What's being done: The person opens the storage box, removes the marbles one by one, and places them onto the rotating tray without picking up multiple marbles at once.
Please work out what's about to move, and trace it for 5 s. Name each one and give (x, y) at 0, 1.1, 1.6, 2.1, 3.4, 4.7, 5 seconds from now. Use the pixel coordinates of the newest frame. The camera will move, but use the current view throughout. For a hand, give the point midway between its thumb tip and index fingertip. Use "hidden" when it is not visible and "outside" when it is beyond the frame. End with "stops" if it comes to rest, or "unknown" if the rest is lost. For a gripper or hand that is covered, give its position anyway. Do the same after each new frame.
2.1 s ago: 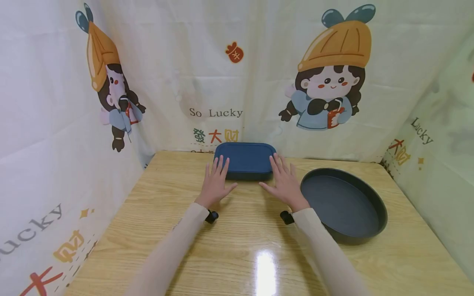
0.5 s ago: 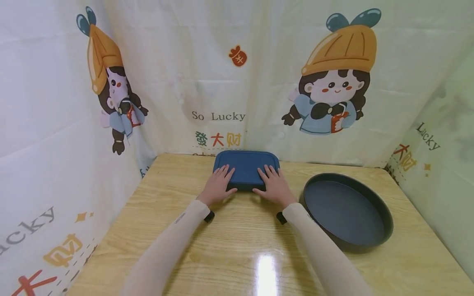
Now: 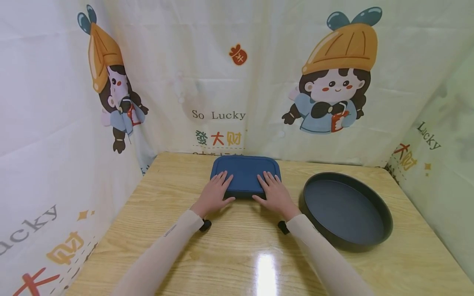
blue storage box: (244, 189) (246, 195) (241, 196) (242, 197) (248, 199) stops
blue box lid: (245, 174) (245, 186) (240, 188) (242, 188) (248, 191) stops
left hand: (233, 188) (230, 181) (242, 193) (239, 192) (247, 195) (252, 222) (252, 222)
right hand: (255, 188) (237, 213) (252, 190) (255, 199) (265, 208) stops

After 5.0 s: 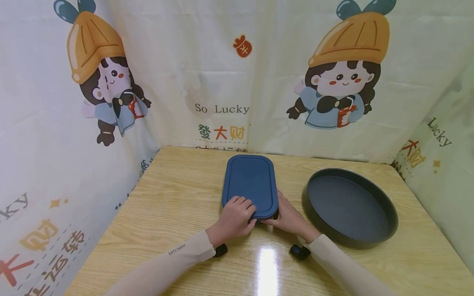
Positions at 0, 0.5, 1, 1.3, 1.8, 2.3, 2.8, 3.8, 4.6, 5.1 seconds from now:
blue box lid: (250, 186) (250, 182) (252, 175) (254, 165) (248, 147) (226, 132) (199, 143) (192, 171) (197, 180) (197, 180)
left hand: (255, 217) (256, 210) (257, 196) (256, 178) (248, 146) (216, 118) (171, 128) (163, 181) (160, 198) (164, 194)

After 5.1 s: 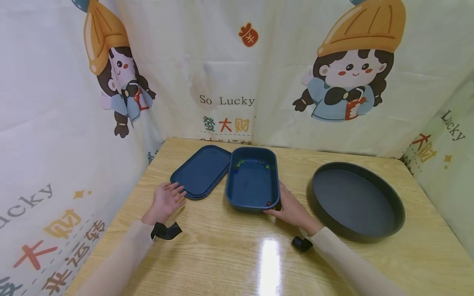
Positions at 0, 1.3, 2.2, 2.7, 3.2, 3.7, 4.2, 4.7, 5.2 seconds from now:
blue storage box: (253, 179) (254, 179) (266, 187) stops
left hand: (170, 185) (235, 180) (245, 187) stops
right hand: (268, 194) (274, 187) (288, 197) (290, 199) (282, 176) (254, 169) (251, 178) (251, 180) (248, 184)

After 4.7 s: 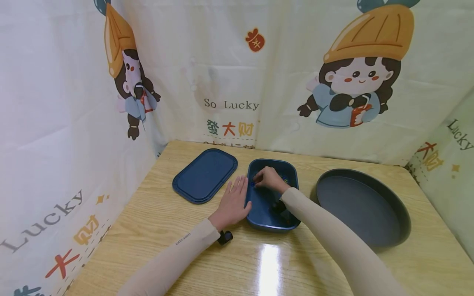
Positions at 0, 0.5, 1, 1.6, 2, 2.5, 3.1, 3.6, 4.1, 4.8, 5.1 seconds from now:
blue marble: (253, 184) (254, 187) (252, 188) (253, 181) (262, 177) (290, 172) (331, 175) (342, 182) (342, 187) (345, 191) (345, 192)
right hand: (254, 185) (252, 188) (251, 189) (253, 183) (260, 179) (290, 174) (332, 176) (344, 185) (343, 190) (346, 194) (346, 194)

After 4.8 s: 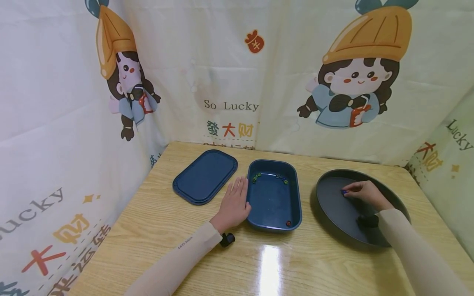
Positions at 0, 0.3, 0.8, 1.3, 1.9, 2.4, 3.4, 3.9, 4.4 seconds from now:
right hand: (346, 194) (346, 195) (347, 183) (326, 165) (282, 162) (264, 166) (256, 180) (255, 182) (253, 186)

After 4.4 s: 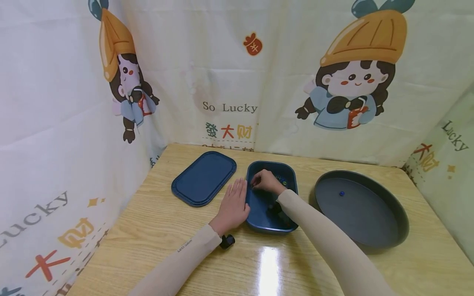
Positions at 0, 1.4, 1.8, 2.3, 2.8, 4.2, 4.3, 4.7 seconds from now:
dark green glass marble: (253, 186) (255, 179) (271, 174) (304, 176) (335, 176) (359, 192) stops
right hand: (252, 188) (256, 181) (272, 176) (304, 178) (336, 178) (361, 193) stops

